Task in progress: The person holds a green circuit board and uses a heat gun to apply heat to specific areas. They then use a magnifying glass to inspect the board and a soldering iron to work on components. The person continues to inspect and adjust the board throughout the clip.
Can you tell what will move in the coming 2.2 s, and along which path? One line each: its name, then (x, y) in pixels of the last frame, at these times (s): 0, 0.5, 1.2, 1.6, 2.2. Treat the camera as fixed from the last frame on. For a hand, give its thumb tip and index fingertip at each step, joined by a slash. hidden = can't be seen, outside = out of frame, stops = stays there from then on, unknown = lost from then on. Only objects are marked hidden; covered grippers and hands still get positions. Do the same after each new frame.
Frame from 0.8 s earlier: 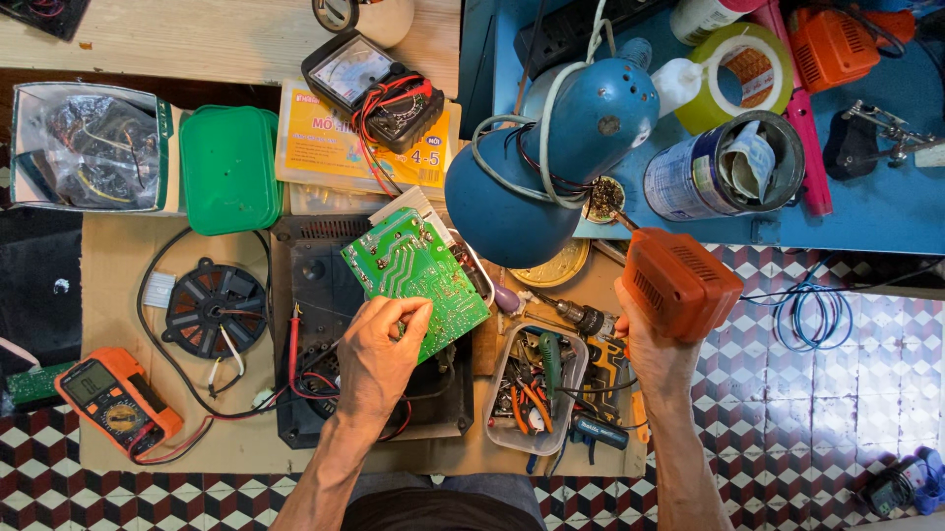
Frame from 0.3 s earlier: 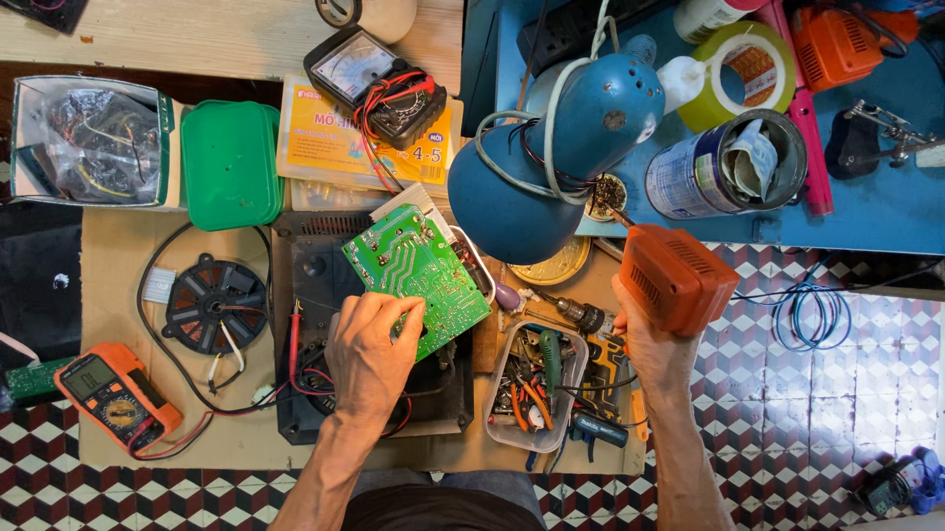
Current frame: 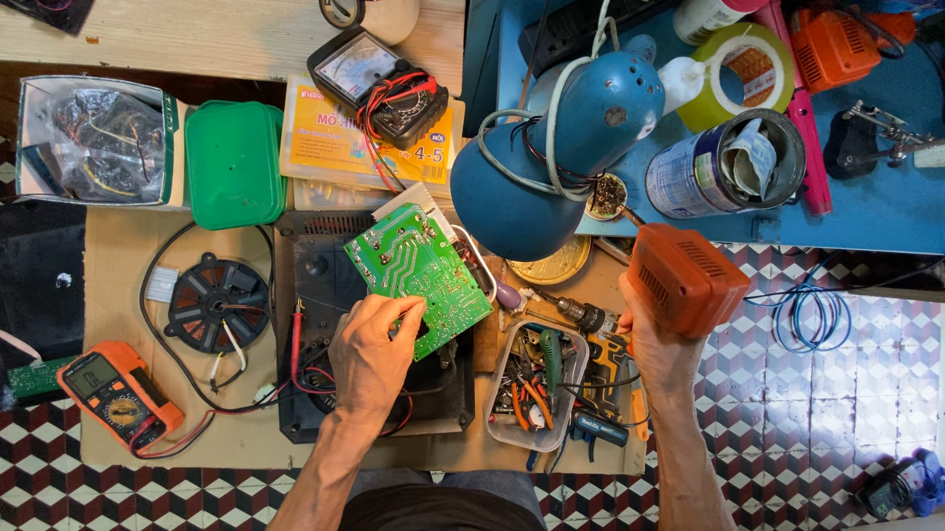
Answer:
orange soldering gun: (684, 279) (684, 273) (641, 359) (603, 338) (597, 324)
left hand: (422, 312)/(418, 303) (416, 306)/(411, 297) (449, 300)/(442, 301) (468, 295)/(460, 300) (471, 293)/(462, 301)
right hand: (626, 285)/(660, 259) (628, 283)/(659, 260) (584, 368)/(598, 348) (562, 365)/(570, 347) (574, 356)/(581, 322)

